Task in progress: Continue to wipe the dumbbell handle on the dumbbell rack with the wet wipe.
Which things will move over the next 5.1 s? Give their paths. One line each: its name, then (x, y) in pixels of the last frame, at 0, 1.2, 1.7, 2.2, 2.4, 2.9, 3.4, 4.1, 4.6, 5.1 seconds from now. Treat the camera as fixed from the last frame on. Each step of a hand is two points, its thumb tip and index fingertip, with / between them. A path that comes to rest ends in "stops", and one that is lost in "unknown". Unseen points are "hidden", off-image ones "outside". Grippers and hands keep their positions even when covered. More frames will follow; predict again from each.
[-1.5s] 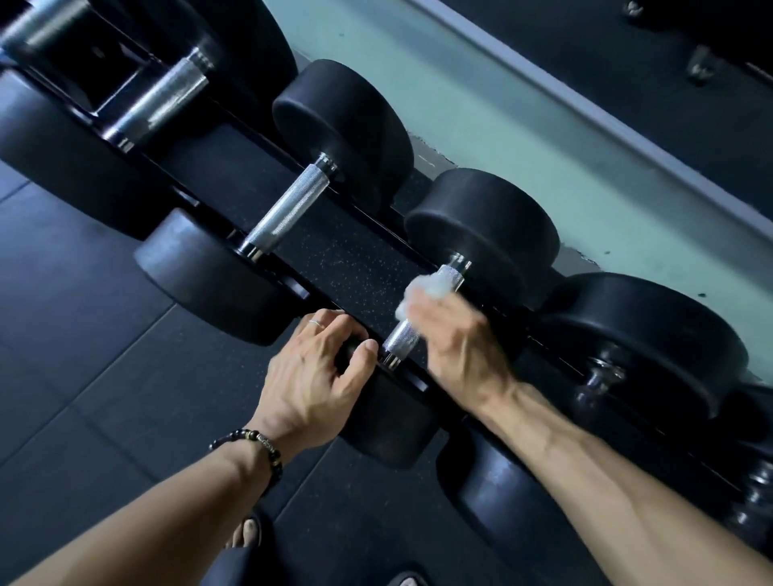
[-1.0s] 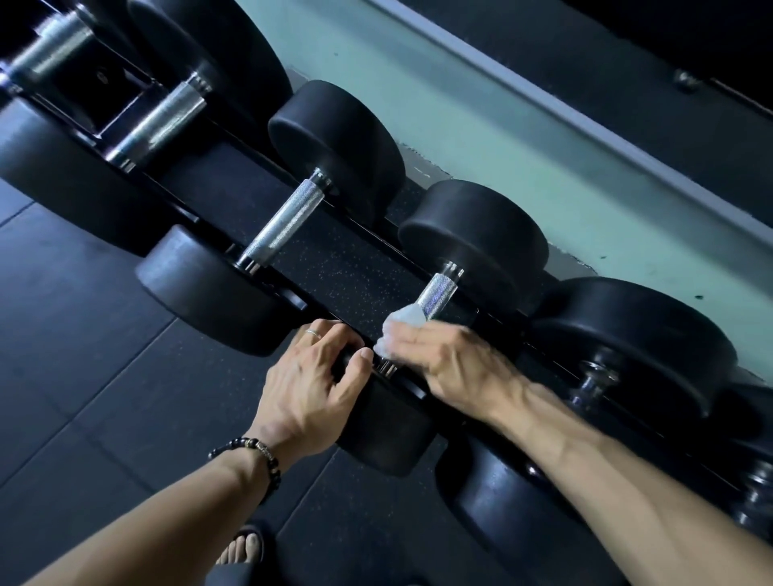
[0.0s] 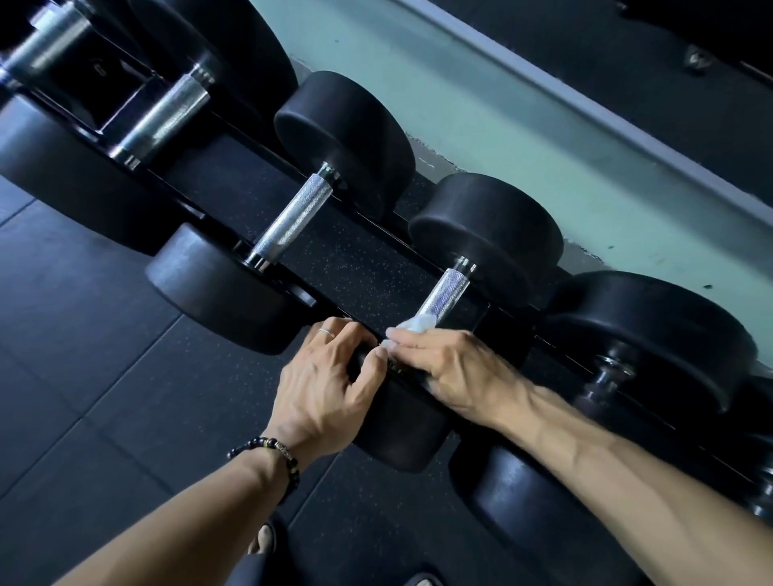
crumpled soiled wet wipe: (413, 327) (473, 284) (440, 320) (462, 289) (430, 338) (416, 359) (420, 366) (425, 356) (453, 303) (442, 328)
right hand: (400, 362)/(382, 354) (467, 271)/(462, 276) (443, 312)/(446, 362) (466, 278)/(454, 298) (429, 318)/(424, 357) (421, 339)/(430, 380) (420, 335)/(416, 379) (428, 366)/(426, 378) (446, 324)/(432, 315) (443, 338)/(431, 332)

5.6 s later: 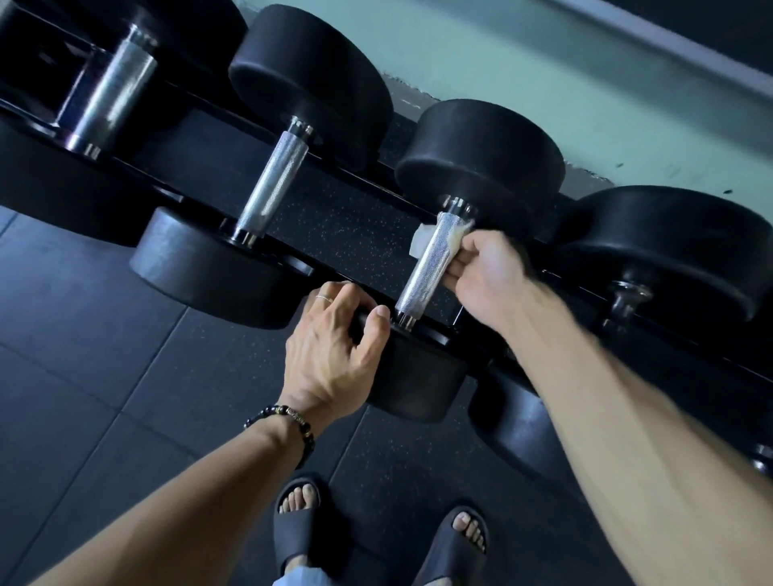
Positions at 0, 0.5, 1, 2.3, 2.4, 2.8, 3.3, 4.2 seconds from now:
crumpled soiled wet wipe: (430, 240) (414, 258) (429, 235) (408, 282) (443, 231) (428, 245) (442, 311) (405, 266)
left hand: (380, 307)/(376, 318) (379, 306)/(374, 316) (380, 307)/(376, 315) (381, 306)/(374, 316) (382, 308)/(375, 318) (382, 306)/(375, 317) (383, 309)/(376, 320) (401, 267)/(396, 261)
right hand: (457, 256)/(439, 235) (454, 270)/(419, 255) (455, 258)/(443, 247) (438, 303)/(409, 282) (447, 262)/(434, 226) (441, 277)/(421, 248) (468, 326)/(450, 334) (460, 308)/(453, 270)

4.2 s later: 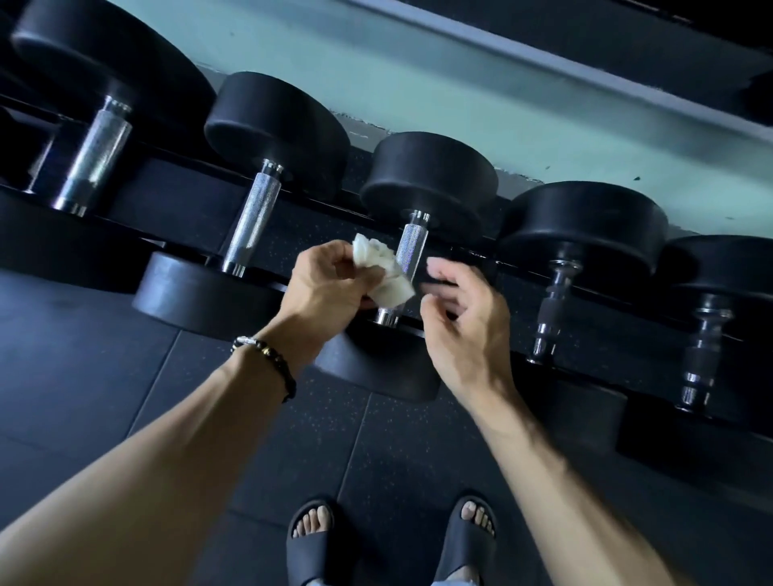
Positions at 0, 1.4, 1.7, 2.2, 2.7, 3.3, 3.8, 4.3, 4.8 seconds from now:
crumpled soiled wet wipe: (383, 271) (399, 246) (406, 236) (402, 253) (412, 225) (413, 221) (402, 253) (393, 281) (389, 300)
left hand: (380, 272)/(375, 267) (402, 240)/(403, 254) (412, 232)/(402, 256) (402, 257)/(386, 280) (412, 215)/(408, 238) (414, 217)/(407, 242) (407, 262)/(389, 288) (406, 279)/(390, 297) (381, 302)/(375, 313)
right hand: (433, 297)/(423, 268) (430, 321)/(409, 328) (430, 320)/(409, 324) (430, 321)/(412, 329) (431, 322)/(409, 318) (430, 323)/(408, 320) (428, 323)/(408, 327) (429, 322)/(408, 327) (430, 324)/(413, 321)

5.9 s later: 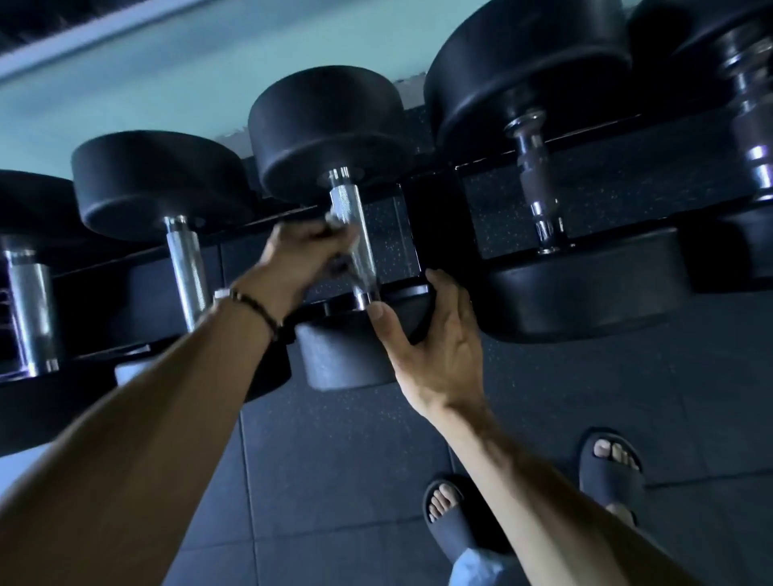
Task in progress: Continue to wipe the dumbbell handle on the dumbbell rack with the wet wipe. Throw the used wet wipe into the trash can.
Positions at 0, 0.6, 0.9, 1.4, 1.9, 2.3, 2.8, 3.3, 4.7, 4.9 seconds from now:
crumpled soiled wet wipe: (337, 230) (357, 279) (339, 205) (349, 255) (330, 193) (335, 255) (538, 332) outside outside outside
left hand: (363, 235)/(360, 237) (374, 283)/(365, 289) (365, 215)/(358, 217) (372, 268)/(368, 276) (345, 194)/(361, 204) (357, 271)/(352, 278) (601, 345)/(550, 335) outside outside outside
right hand: (378, 303)/(425, 269) (376, 301)/(397, 265) (374, 310)/(389, 278) (376, 311)/(391, 279) (377, 309)/(393, 281) (374, 316)/(386, 283) (561, 358)/(533, 318) outside outside outside

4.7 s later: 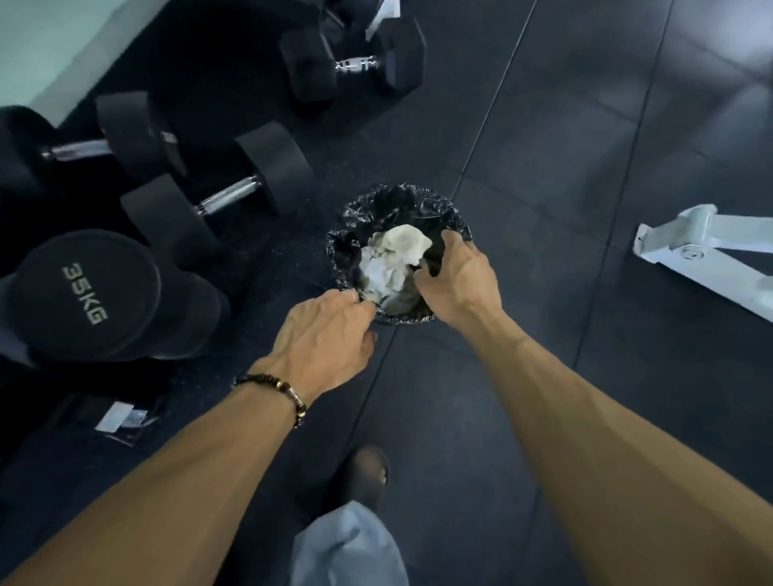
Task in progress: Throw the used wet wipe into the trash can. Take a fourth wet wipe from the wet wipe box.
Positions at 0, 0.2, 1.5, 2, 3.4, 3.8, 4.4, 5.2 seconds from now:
left hand: (379, 323)/(370, 310) (393, 332)/(385, 317) outside outside outside outside outside outside
right hand: (423, 266)/(441, 241) (437, 292)/(446, 277) outside outside outside outside outside outside

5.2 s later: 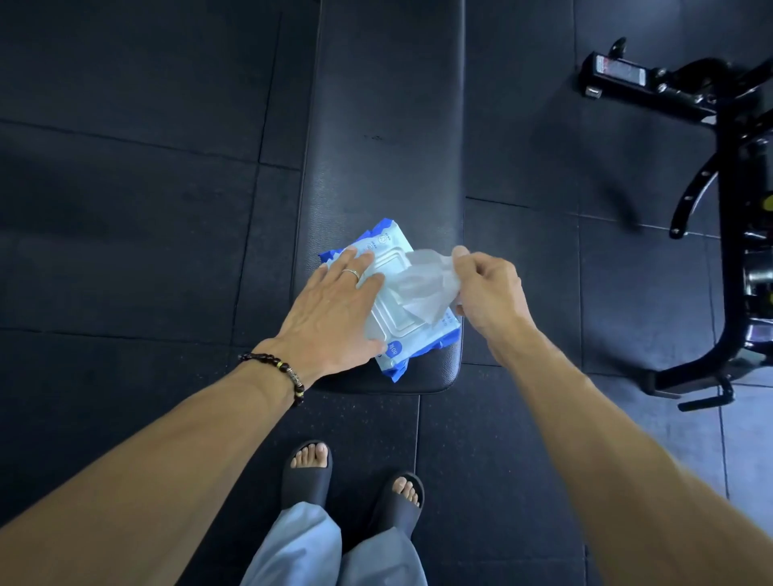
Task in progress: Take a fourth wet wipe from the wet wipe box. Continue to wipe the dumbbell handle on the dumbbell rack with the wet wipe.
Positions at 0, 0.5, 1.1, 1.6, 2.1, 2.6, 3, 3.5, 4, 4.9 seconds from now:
clean white wet wipe: (424, 284) (458, 266) (619, 421) outside outside outside outside outside outside outside
left hand: (388, 333)/(383, 265) (384, 329)/(382, 277) (625, 396)/(593, 395) outside outside outside outside outside outside outside
right hand: (454, 244)/(447, 275) (468, 262)/(468, 257) (656, 379)/(629, 417) outside outside outside outside outside outside outside

